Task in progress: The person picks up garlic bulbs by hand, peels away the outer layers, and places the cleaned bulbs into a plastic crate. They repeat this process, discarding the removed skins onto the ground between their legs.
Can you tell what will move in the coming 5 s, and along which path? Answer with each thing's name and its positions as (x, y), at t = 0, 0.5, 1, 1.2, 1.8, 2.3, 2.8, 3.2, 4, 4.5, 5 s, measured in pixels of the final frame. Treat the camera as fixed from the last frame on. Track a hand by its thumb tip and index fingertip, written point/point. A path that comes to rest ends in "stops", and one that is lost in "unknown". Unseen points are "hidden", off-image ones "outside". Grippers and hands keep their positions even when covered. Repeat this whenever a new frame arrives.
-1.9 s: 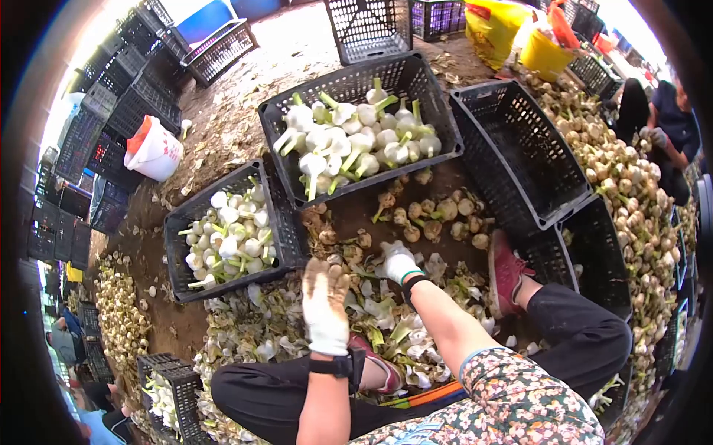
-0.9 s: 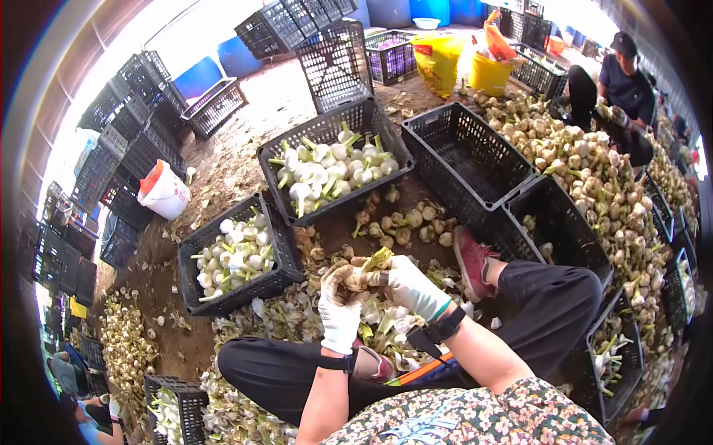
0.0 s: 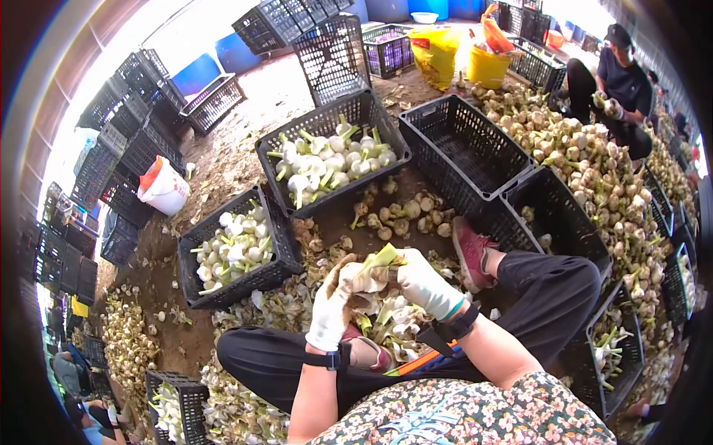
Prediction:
garlic bulb: (365, 277) (353, 310) (368, 265) (372, 265) (365, 266) (370, 259) (365, 257) (338, 222) hidden hidden hidden
garlic bulb: hidden hidden hidden hidden hidden hidden hidden (315, 242) (344, 248) (368, 230) (363, 280)
left hand: (352, 280)/(351, 260) (366, 314)/(365, 279) (365, 282)/(354, 263) (367, 283)/(364, 271) (340, 266)/(346, 263) (338, 262)/(346, 263) (349, 280)/(336, 278) (325, 243)/(307, 242) (353, 263)/(335, 239) (378, 253)/(354, 208) (362, 285)/(359, 263)
right hand: (374, 272)/(368, 270) (414, 234)/(408, 231) (380, 267)/(370, 253) (377, 273)/(374, 255) (394, 269)/(370, 254) (400, 246)/(369, 270) (394, 260)/(379, 274) (372, 243)/(367, 252) (343, 241)/(342, 239) (392, 233)/(383, 219) (386, 279)/(377, 266)

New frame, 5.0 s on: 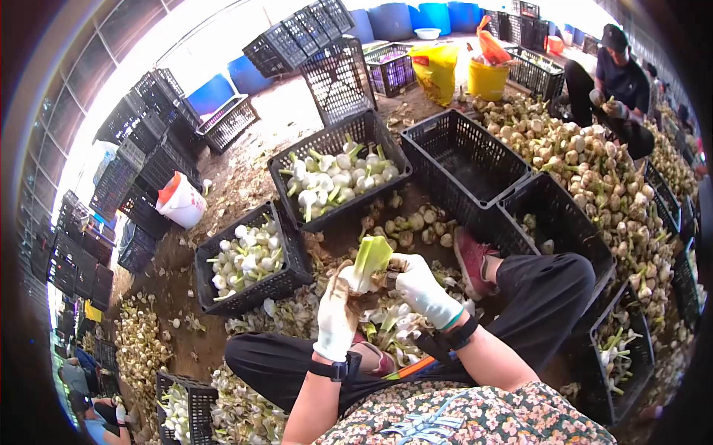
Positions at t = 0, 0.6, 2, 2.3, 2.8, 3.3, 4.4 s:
garlic bulb: (356, 278) (357, 296) (292, 270) hidden hidden hidden hidden
garlic bulb: hidden hidden hidden (336, 286) (325, 267) (331, 269) (340, 280)
left hand: (354, 282)/(354, 263) (369, 307)/(351, 271) (264, 272)/(271, 263) (254, 280)/(263, 270) (327, 275)/(314, 262) (345, 284)/(324, 265) (335, 279)/(338, 268)
right hand: (377, 278)/(369, 267) (378, 289)/(375, 276) (401, 290)/(402, 288) (348, 289)/(346, 289) (337, 262)/(332, 260) (336, 262)/(331, 257) (368, 281)/(355, 271)

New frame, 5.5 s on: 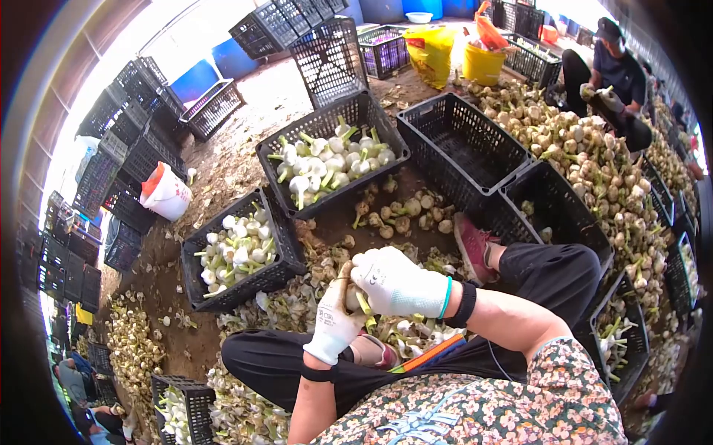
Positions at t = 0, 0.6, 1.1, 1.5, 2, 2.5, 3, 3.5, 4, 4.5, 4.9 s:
garlic bulb: (355, 297) (344, 269) hidden hidden hidden hidden hidden hidden hidden hidden hidden
garlic bulb: hidden hidden hidden (323, 261) (336, 256) (348, 265) (350, 281) (357, 288) (345, 278) (311, 268) hidden
left hand: (367, 304)/(347, 260) (334, 278)/(331, 268) (230, 272)/(240, 264) (285, 268)/(276, 265) (348, 269)/(320, 245) (355, 277)/(333, 252) (357, 279)/(342, 258) (377, 300)/(344, 253) (355, 284)/(334, 266) (277, 267)/(289, 251) (257, 265)/(267, 255)
right hand: (368, 289)/(367, 281) (373, 259)/(371, 251) (352, 269)/(350, 264) (333, 267)/(328, 261) (338, 247)/(338, 244) (381, 267)/(366, 255) (381, 270)/(370, 263) (380, 282)/(374, 271) (371, 281)/(368, 268) (398, 282)/(402, 280) (345, 253)/(342, 246)

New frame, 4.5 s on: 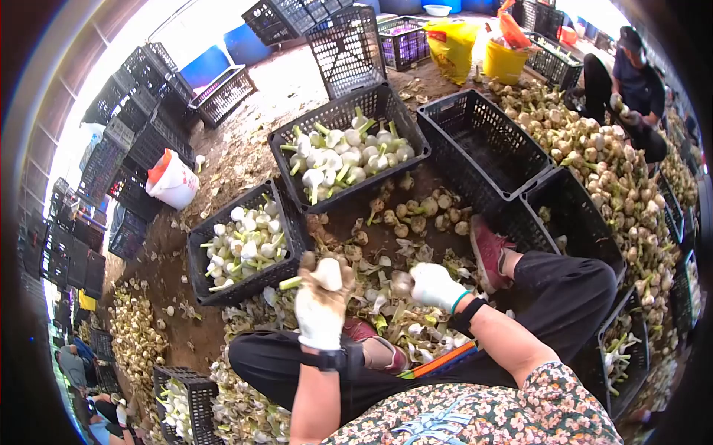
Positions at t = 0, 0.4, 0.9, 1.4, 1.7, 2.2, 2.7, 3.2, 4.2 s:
garlic bulb: hidden (351, 250) (343, 255) (353, 271) (351, 276) (362, 286) (362, 295) (353, 266) (252, 236)
left hand: (290, 272)/(304, 254) (267, 265)/(278, 255) (355, 262)/(332, 242) (366, 283)/(341, 258) (354, 285)/(344, 264) (367, 319)/(356, 272) (387, 312)/(358, 264) (353, 278)/(338, 263) (260, 259)/(280, 241)
right hand: (415, 288)/(418, 285) (359, 252)/(356, 244) (351, 241)/(347, 240) (372, 268)/(362, 258) (391, 279)/(373, 266) (417, 250)/(409, 243) (390, 298)/(382, 285) (371, 294)/(366, 280) (369, 242)/(362, 231)

